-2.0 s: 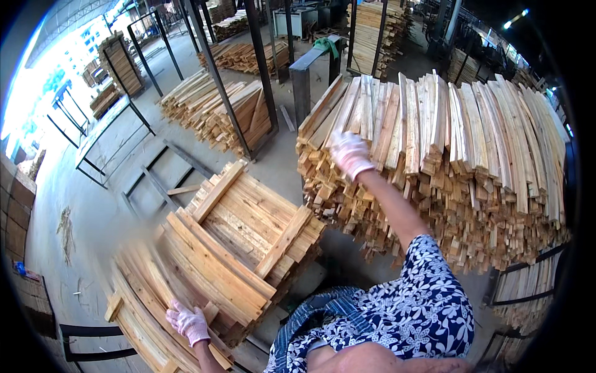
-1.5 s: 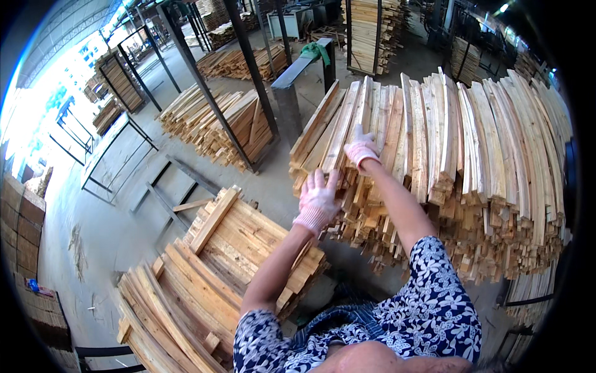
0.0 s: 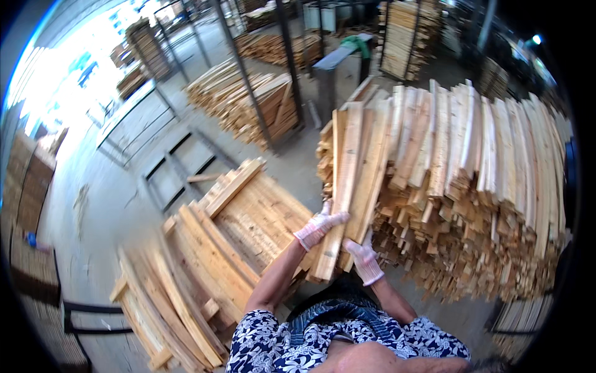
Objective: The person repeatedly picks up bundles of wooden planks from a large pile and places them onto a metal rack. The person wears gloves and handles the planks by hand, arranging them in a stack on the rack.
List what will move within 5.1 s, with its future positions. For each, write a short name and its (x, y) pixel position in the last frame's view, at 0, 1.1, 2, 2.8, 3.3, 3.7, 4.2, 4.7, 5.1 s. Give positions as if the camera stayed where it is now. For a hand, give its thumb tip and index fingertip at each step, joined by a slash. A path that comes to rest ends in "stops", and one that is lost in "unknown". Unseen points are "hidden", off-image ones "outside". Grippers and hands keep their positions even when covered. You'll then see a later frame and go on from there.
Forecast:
bundle of wooden planks: (352, 186) (266, 217) (259, 228) (251, 238) (256, 237) (251, 225) (242, 232) stops
bundle of wooden planks: (359, 95) (359, 95) (359, 95) (359, 95) (359, 95) (359, 95) (359, 95) (364, 109) (372, 116)
left hand: (347, 215)/(333, 199) (266, 231)/(250, 231) (255, 259)/(236, 249) (246, 266)/(229, 260) (252, 259)/(237, 253) (275, 227)/(259, 223) (337, 181)/(322, 155) (349, 150)/(329, 128) (363, 148)/(353, 132)
right hand: (346, 242)/(361, 220) (286, 227)/(280, 205) (286, 218)/(286, 202) (255, 242)/(255, 225) (290, 232)/(290, 214) (278, 218)/(275, 211) (282, 232)/(279, 224) (342, 229)/(338, 221) (375, 148)/(367, 144)

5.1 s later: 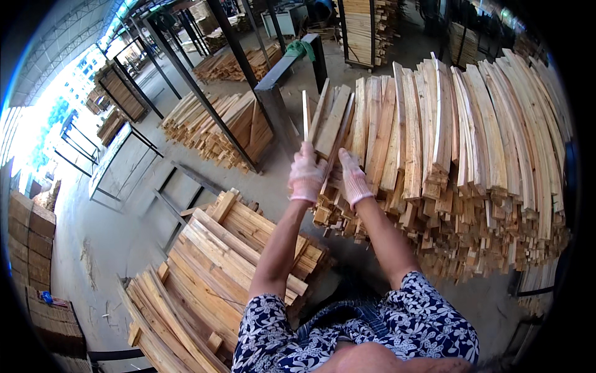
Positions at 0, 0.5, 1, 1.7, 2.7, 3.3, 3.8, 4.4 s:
bundle of wooden planks: (323, 126) (327, 195) (321, 219) (238, 263) (239, 268) (245, 260) (260, 238) (251, 239)
left hand: (325, 161)/(310, 146) (311, 226)/(294, 213) (335, 266)/(308, 242) (243, 289)/(233, 287) (248, 287)/(235, 283) (247, 289)/(231, 291) (276, 241)/(264, 238) (317, 169)/(302, 161)
right hand: (338, 157)/(330, 154) (337, 234)/(324, 225) (323, 244)/(331, 227) (260, 260)/(259, 235) (238, 275)/(247, 263) (256, 244)/(262, 232) (259, 223)/(266, 205) (302, 257)/(297, 245)

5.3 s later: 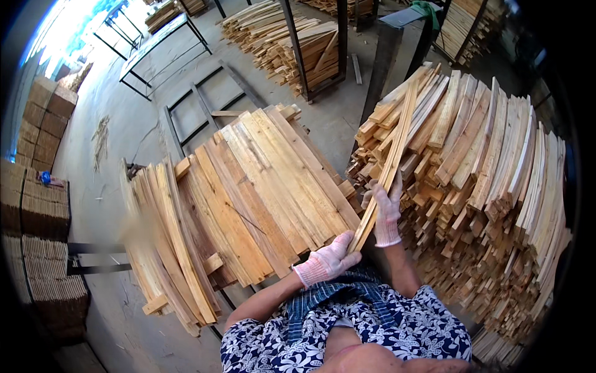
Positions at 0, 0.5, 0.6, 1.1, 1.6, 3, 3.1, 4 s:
pale yellow wooden plank: (391, 163) (315, 150) (311, 146) stops
gray-brown wooden plank: (189, 238) (189, 238) (189, 238) (187, 230) (224, 209) (229, 146) (231, 142) (223, 146)
long golden wooden plank: (177, 242) (177, 242) (177, 242) (177, 242) (177, 242) (188, 243) (188, 240) (202, 325)
left hand: (358, 254)/(351, 231) (332, 242)/(320, 221) (332, 241)/(319, 220) (197, 254)/(177, 245) (215, 233)/(201, 224) (192, 238)/(173, 225) (195, 236)/(170, 224) (218, 319)/(203, 310)
right hand: (377, 184)/(390, 166) (318, 167)/(323, 144) (319, 168)/(323, 145) (285, 182)/(279, 156) (211, 211)/(210, 185) (218, 148)/(219, 139) (219, 146)/(220, 137) (226, 142)/(212, 141)

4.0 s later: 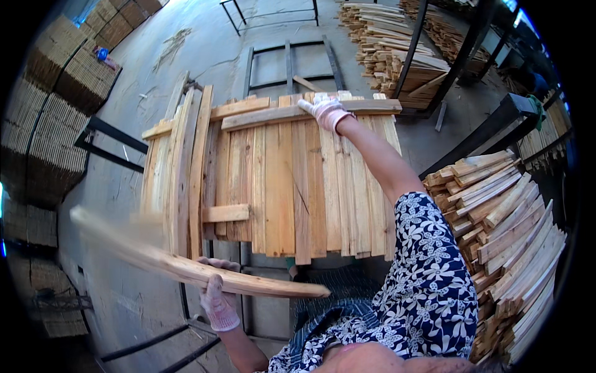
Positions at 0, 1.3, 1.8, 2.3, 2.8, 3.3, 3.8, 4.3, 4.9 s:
long golden wooden plank: (196, 270) (324, 246) (338, 246) (304, 232) (317, 223) (321, 222) (313, 219) (397, 208) (397, 208)
bundle of long wooden planks: (189, 168) (189, 168) (189, 168) (189, 168) (189, 168) (189, 168) (189, 168) (198, 179) (217, 188)
left hand: (220, 274)/(206, 256) (331, 245)/(328, 236) (351, 252)/(349, 242) (349, 248)/(346, 238) (268, 243)/(261, 242) (233, 225)/(233, 231) (201, 228)/(190, 221) (186, 167)/(185, 167) (225, 166)/(214, 147)
right hand: (317, 109)/(303, 100) (386, 151)/(390, 143) (391, 153)/(392, 144) (358, 258)/(337, 231) (341, 237)/(327, 218) (329, 229)/(314, 217) (315, 235)/(307, 207) (204, 176)/(220, 160) (235, 172)/(253, 156)

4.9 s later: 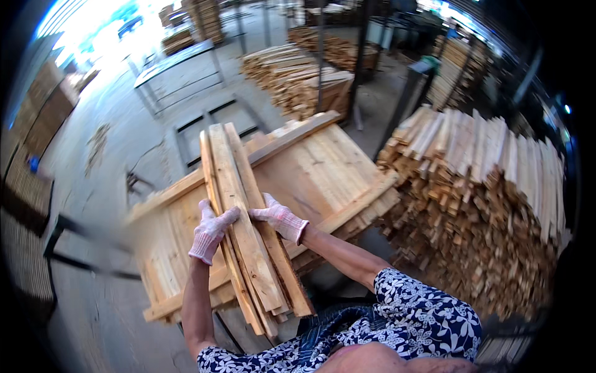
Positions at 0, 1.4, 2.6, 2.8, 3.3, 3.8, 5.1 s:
bundle of long wooden planks: (244, 224) (315, 182) stops
large bundle of wooden planks: hidden (544, 186) (529, 208) (528, 206) (516, 227) (491, 242) (225, 228)
left hand: (234, 212)/(211, 205) (513, 222)/(531, 208) (513, 235)/(527, 242) (509, 217)/(515, 209) (514, 227)/(507, 219) (492, 253)/(485, 212) (213, 239)/(189, 229)
right hand: (245, 212)/(248, 199) (541, 203)/(548, 198) (541, 229)/(542, 227) (541, 235)/(530, 225) (527, 252)/(517, 240) (498, 269)/(491, 260) (232, 223)/(249, 196)

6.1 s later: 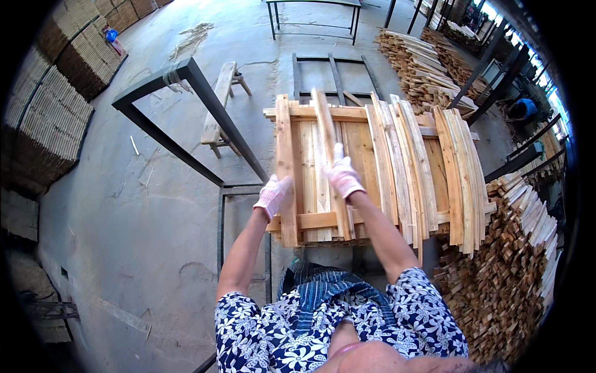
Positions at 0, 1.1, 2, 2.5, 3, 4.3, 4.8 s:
large bundle of wooden planks: (386, 168) (400, 170) (382, 175) (370, 175) (356, 168) (366, 171) (343, 176)
left hand: (291, 179)/(287, 178) (405, 177)/(374, 158) (356, 170)/(338, 143) (344, 172)/(316, 150) (345, 180)/(320, 152) (382, 173)/(366, 150) (290, 167)/(274, 163)
right hand: (329, 166)/(344, 145) (416, 165)/(423, 159) (405, 171)/(419, 152) (391, 155)/(403, 135) (370, 163)/(373, 138) (391, 162)/(396, 142) (363, 169)/(365, 157)

